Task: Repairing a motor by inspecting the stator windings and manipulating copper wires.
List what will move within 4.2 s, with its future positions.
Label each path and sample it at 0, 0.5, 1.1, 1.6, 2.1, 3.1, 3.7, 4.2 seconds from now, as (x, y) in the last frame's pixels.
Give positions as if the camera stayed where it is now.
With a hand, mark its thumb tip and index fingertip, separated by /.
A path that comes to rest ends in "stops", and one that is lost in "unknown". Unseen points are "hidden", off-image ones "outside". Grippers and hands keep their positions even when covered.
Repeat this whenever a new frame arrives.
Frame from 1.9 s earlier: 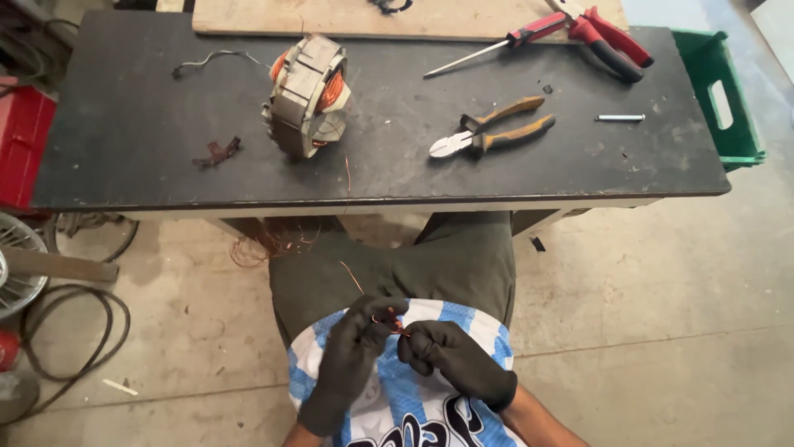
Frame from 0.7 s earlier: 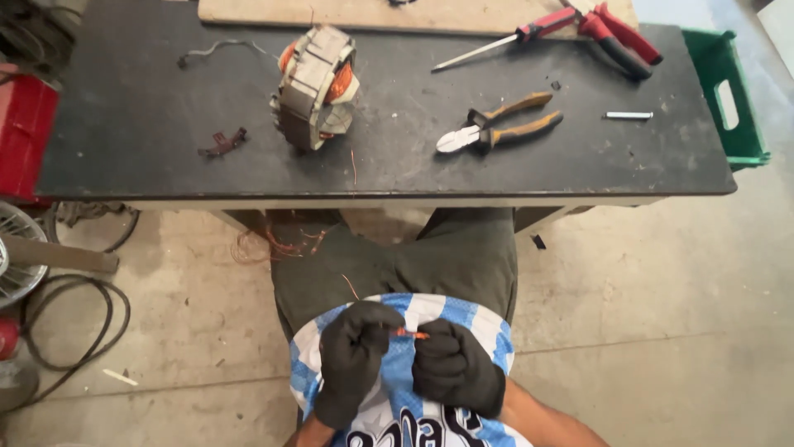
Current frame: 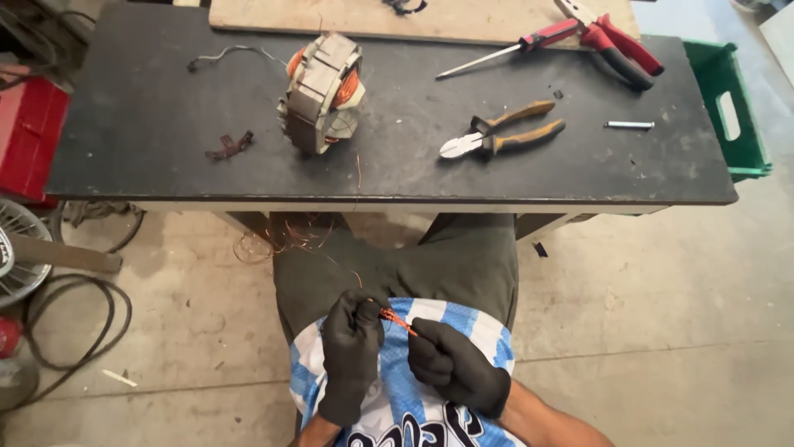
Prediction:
twisted copper wire bundle: (398, 320) (397, 322) (410, 342) (419, 307) (424, 294) (471, 310) (727, 207) outside
left hand: (374, 297)/(382, 308) (380, 304)/(400, 309) (392, 312)/(419, 314) (398, 331)/(416, 334) (402, 333)/(421, 317) (416, 304)/(401, 257) (328, 316)/(316, 283) (500, 374)/(500, 304)
right hand: (413, 332)/(432, 355) (420, 329)/(406, 347) (445, 331)/(430, 334) (450, 310)/(409, 308) (473, 310)/(446, 299) (500, 307)/(478, 323) (704, 256)/(708, 226) (759, 265)/(763, 268)

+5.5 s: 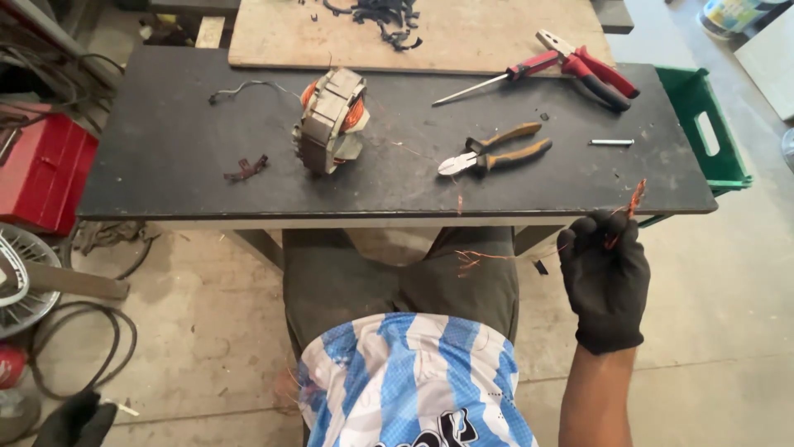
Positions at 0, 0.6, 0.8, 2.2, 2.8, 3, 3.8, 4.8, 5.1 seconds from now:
twisted copper wire bundle: (634, 201) (608, 225) (609, 235) (468, 300) (471, 302) (469, 308) (449, 290) (467, 289) (453, 302)
right hand: (631, 226)/(617, 224) (602, 251)/(595, 251) (594, 254)/(577, 266) (496, 299)/(477, 306) (490, 298)/(483, 319) (491, 303)/(495, 322) (470, 293)/(472, 318) (480, 308)/(483, 323) (464, 315)/(490, 327)

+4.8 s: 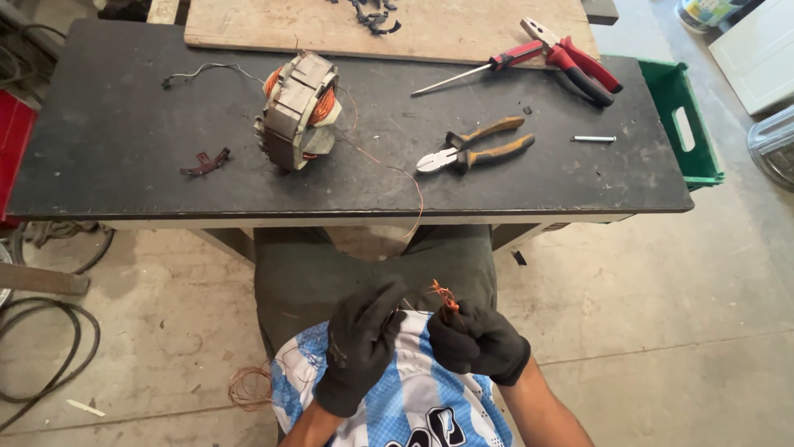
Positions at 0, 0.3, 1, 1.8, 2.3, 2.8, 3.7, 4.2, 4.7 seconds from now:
twisted copper wire bundle: (447, 299) (431, 314) (529, 253) (453, 277) (425, 328) (410, 324) (381, 330) (383, 306) (389, 327)
left hand: (400, 315)/(401, 291) (407, 313)/(404, 302) (381, 340)/(382, 327) (381, 329)/(382, 322) (383, 325)/(388, 316) (394, 324)/(397, 310) (385, 344)/(383, 294) (358, 313)/(363, 308) (358, 305)/(367, 315)
right hand: (459, 320)/(463, 335) (443, 326)/(469, 337) (532, 268)/(517, 297) (465, 300)/(462, 291) (444, 327)/(429, 320) (428, 319)/(412, 322) (390, 360)/(385, 308) (413, 316)/(397, 297) (405, 349)/(364, 306)

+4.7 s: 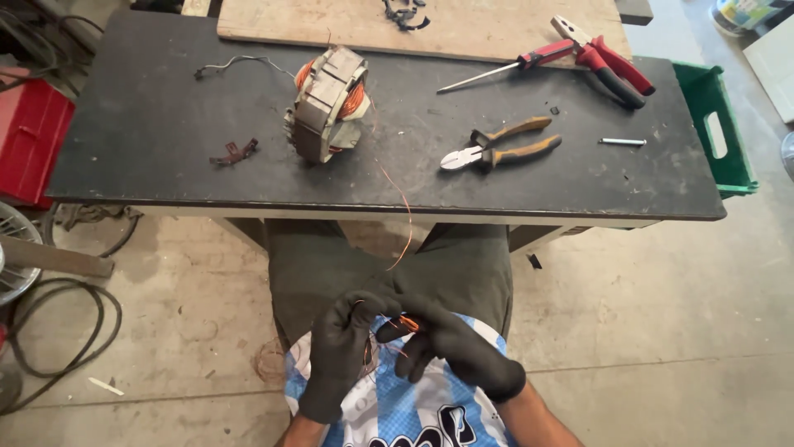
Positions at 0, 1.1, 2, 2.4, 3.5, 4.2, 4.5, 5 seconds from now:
twisted copper wire bundle: (407, 323) (526, 280) (337, 302) (322, 318) (311, 333) (396, 308) (413, 399) (412, 396)
left hand: (376, 300)/(384, 310) (369, 323)/(337, 279) (400, 390)/(411, 385) (324, 341)/(290, 307) (309, 343)/(306, 358) (385, 341)/(393, 343) (405, 338)/(409, 344) (405, 337)/(412, 344)
right hand: (422, 345)/(382, 301) (527, 279)/(519, 283) (342, 311)/(337, 309) (315, 319)/(306, 327) (344, 338)/(344, 358) (417, 321)/(436, 332) (444, 377)/(460, 390) (439, 369)/(456, 376)

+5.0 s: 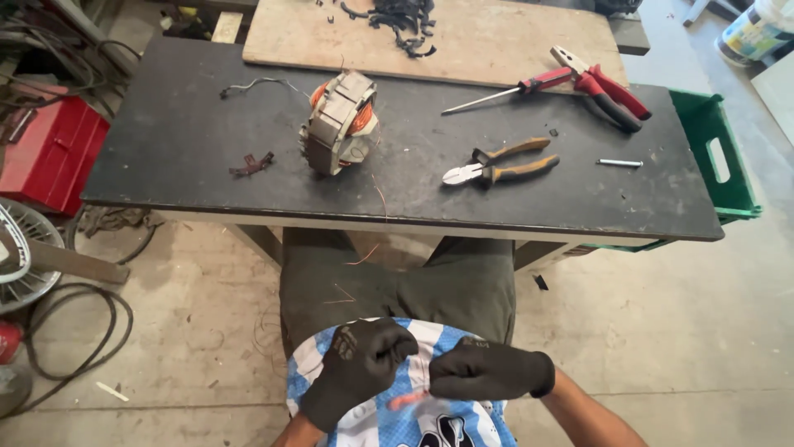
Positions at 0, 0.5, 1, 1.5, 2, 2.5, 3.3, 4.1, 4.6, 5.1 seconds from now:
twisted copper wire bundle: (408, 400) (440, 421) (446, 270) (420, 283) (418, 399) (448, 271) (426, 289) (434, 279) (499, 257) (502, 266)
left hand: (402, 342)/(409, 349) (413, 327)/(407, 321) (406, 329)/(412, 320) (393, 311)/(409, 311) (398, 307)/(406, 303) (395, 299)/(408, 308) (394, 302)/(402, 298) (388, 297)/(398, 298) (395, 342)/(409, 350) (302, 327)/(314, 322)
right hand: (435, 374)/(452, 383) (462, 393)/(482, 395) (466, 284)/(472, 310) (446, 310)/(448, 309) (438, 381)/(464, 381) (473, 279)/(477, 309) (449, 309)/(459, 321) (456, 300)/(455, 308) (513, 272)/(502, 274) (516, 276)/(504, 276)

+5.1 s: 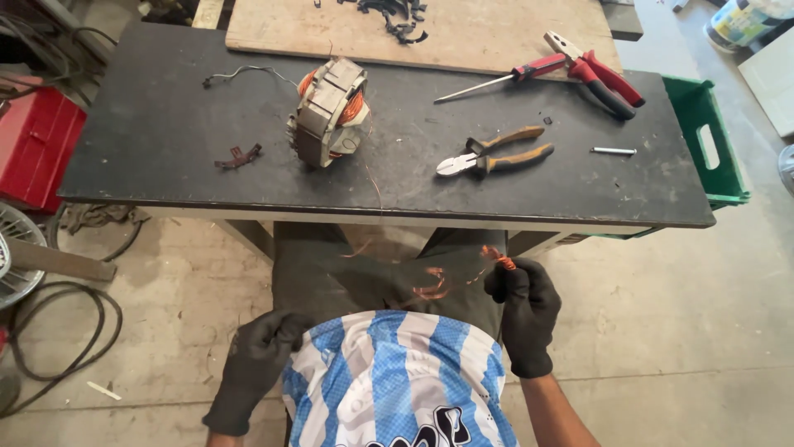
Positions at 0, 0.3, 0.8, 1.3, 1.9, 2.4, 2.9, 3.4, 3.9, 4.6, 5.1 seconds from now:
twisted copper wire bundle: (500, 258) (445, 266) (446, 289) (447, 332) (454, 297) (444, 291) (447, 303) (433, 300) (434, 297) (430, 319) (420, 319)
left hand: (297, 323)/(310, 318) (379, 339)/(364, 279) (414, 313)/(420, 308) (402, 294)/(407, 295) (403, 294)/(409, 287) (405, 296)/(413, 291) (416, 302)/(412, 315) (399, 297)/(406, 304) (384, 287)/(389, 263) (402, 297)/(403, 289) (412, 299)/(414, 292)
right hand: (515, 268)/(502, 268) (471, 282)/(464, 264) (453, 308)/(445, 296) (443, 335)/(436, 329) (455, 304)/(448, 300) (447, 303)/(444, 288) (451, 309)/(447, 296) (436, 310)/(427, 305) (436, 307)/(429, 316) (437, 330)/(435, 325) (425, 324)/(413, 321)

